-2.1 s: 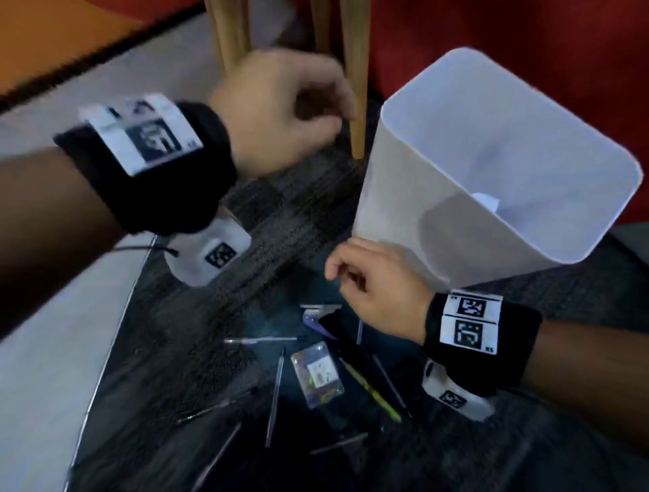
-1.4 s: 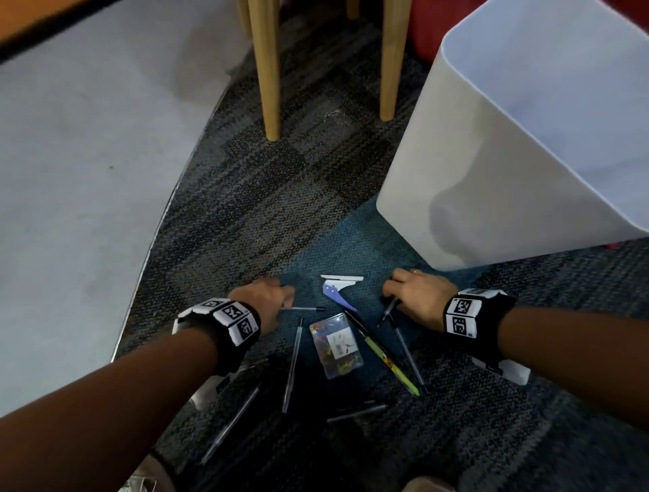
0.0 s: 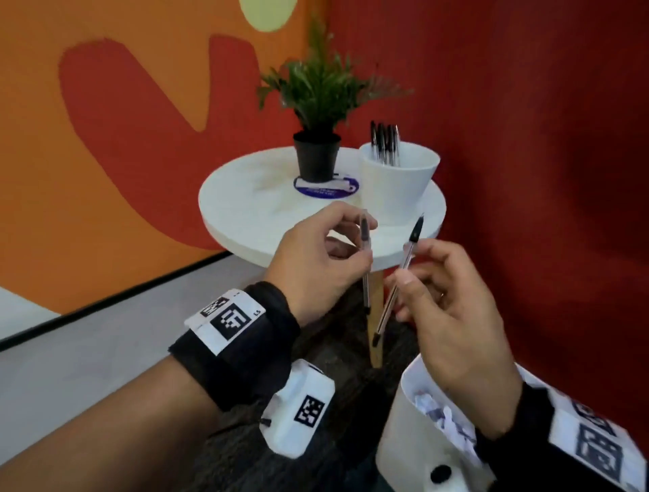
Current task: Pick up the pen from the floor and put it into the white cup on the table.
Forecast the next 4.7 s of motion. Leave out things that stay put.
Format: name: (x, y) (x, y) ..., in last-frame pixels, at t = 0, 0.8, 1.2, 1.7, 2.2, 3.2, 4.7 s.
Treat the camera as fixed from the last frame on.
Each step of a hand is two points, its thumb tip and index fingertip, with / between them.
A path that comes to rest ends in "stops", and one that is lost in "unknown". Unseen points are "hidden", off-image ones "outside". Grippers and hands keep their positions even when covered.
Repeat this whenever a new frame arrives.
clear ballpoint pen with translucent cap: (365, 262) (384, 90) (386, 121) hidden hidden hidden hidden
clear ballpoint pen with black cap: (399, 281) (406, 146) hidden hidden hidden hidden hidden
clear ballpoint pen with translucent cap: outside outside outside outside outside outside (354, 130)
clear ballpoint pen with black tip: outside outside outside outside outside outside (410, 132)
left hand: (372, 252)/(378, 229) (368, 79)/(381, 54) (374, 119)/(383, 79) (373, 223)/(367, 216) outside outside (362, 147)/(355, 169)
right hand: (401, 268)/(405, 249) (406, 153)/(405, 155) (423, 156)/(403, 124) (375, 306)/(375, 294) outside outside (410, 138)/(413, 139)

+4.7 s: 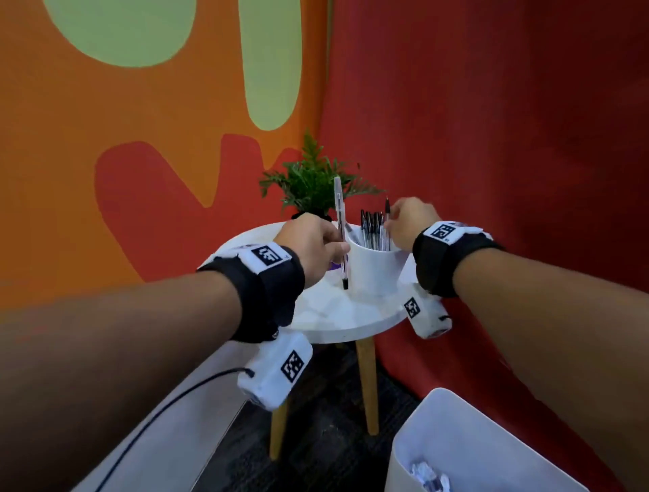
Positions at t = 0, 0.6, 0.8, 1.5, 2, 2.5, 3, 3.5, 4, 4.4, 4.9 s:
clear ballpoint pen with translucent cap: (341, 231) (376, 218) (381, 197) (391, 251) hidden hidden hidden hidden hidden hidden hidden
clear pen with black clip cap: hidden hidden hidden hidden hidden hidden outside outside (334, 343) (382, 227) (385, 167)
black pen with dark barrel: outside outside outside outside outside outside outside outside (373, 400) (426, 238) (396, 226)
left hand: (348, 239)/(343, 255) (377, 213)/(363, 223) (384, 190)/(373, 205) (373, 269)/(366, 282) outside outside outside outside/(312, 480) (334, 340)/(330, 325) (366, 215)/(365, 220) (368, 185)/(371, 183)
right hand: (388, 223)/(390, 223) (412, 239)/(396, 216) (414, 247)/(398, 225) (394, 296)/(385, 279) outside outside outside outside (378, 372)/(368, 371) (435, 211)/(430, 205) (398, 213)/(398, 199)

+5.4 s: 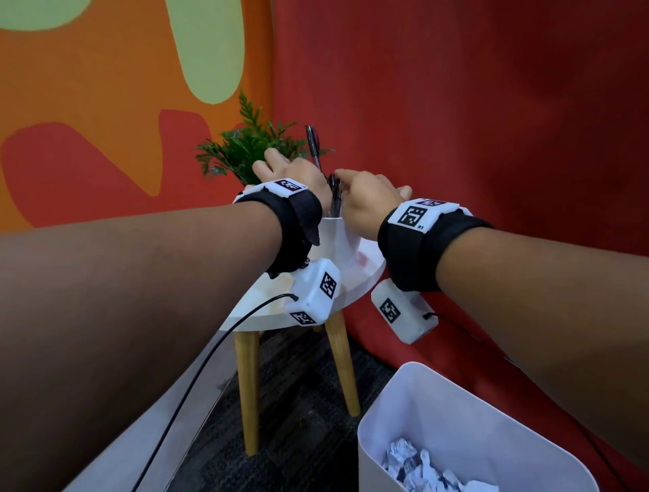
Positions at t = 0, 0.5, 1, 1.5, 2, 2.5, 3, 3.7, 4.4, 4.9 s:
clear ballpoint pen with translucent cap: outside outside outside outside outside outside outside (271, 191) (297, 139) (322, 194)
lime green pen: outside outside outside outside outside outside outside (340, 138) (348, 197) (348, 200)
left hand: (317, 175)/(307, 186) (304, 276)/(305, 259) outside outside outside outside outside (302, 209)/(306, 243) (322, 174)/(309, 160) unknown
right hand: (353, 193)/(332, 180) (323, 288)/(300, 260) outside outside outside outside outside (342, 128)/(346, 122) (350, 199)/(351, 188) (352, 197)/(351, 186)

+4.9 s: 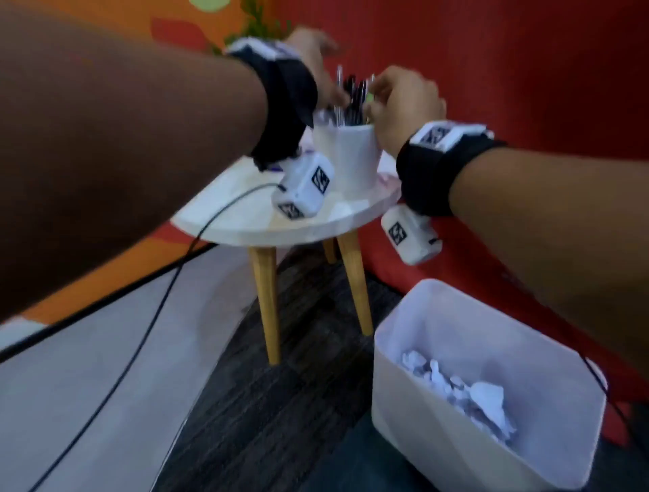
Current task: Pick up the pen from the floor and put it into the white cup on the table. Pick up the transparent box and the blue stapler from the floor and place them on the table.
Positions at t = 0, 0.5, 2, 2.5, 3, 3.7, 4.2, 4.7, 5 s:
clear ballpoint pen with black tip: outside outside outside outside (395, 78) (359, 86) hidden hidden hidden
black pen with smoky barrel: outside outside outside outside (310, 132) (331, 30) (340, 98) hidden hidden
right hand: (373, 99)/(372, 87) (346, 397)/(330, 391) outside outside (423, 15)/(426, 7) (356, 85)/(358, 70) (344, 135)/(346, 115) (315, 459)/(312, 453) outside

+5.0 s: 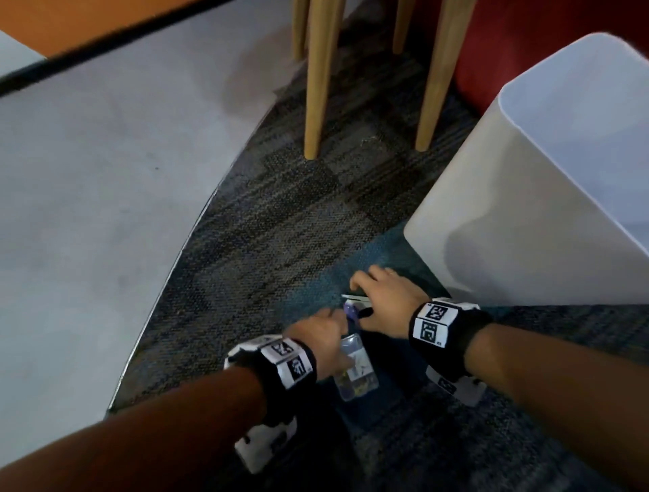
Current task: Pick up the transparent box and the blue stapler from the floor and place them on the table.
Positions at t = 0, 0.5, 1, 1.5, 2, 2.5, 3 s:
small transparent box of colored pins: (353, 368) (349, 375) (363, 265) outside outside outside outside
blue and white stapler: (355, 308) (356, 310) (326, 144) outside outside outside outside
left hand: (351, 363)/(342, 331) (345, 429)/(342, 368) (355, 299)/(347, 283) outside outside outside outside
right hand: (357, 322)/(356, 291) (362, 329)/(356, 295) (308, 180)/(332, 130) outside outside outside outside

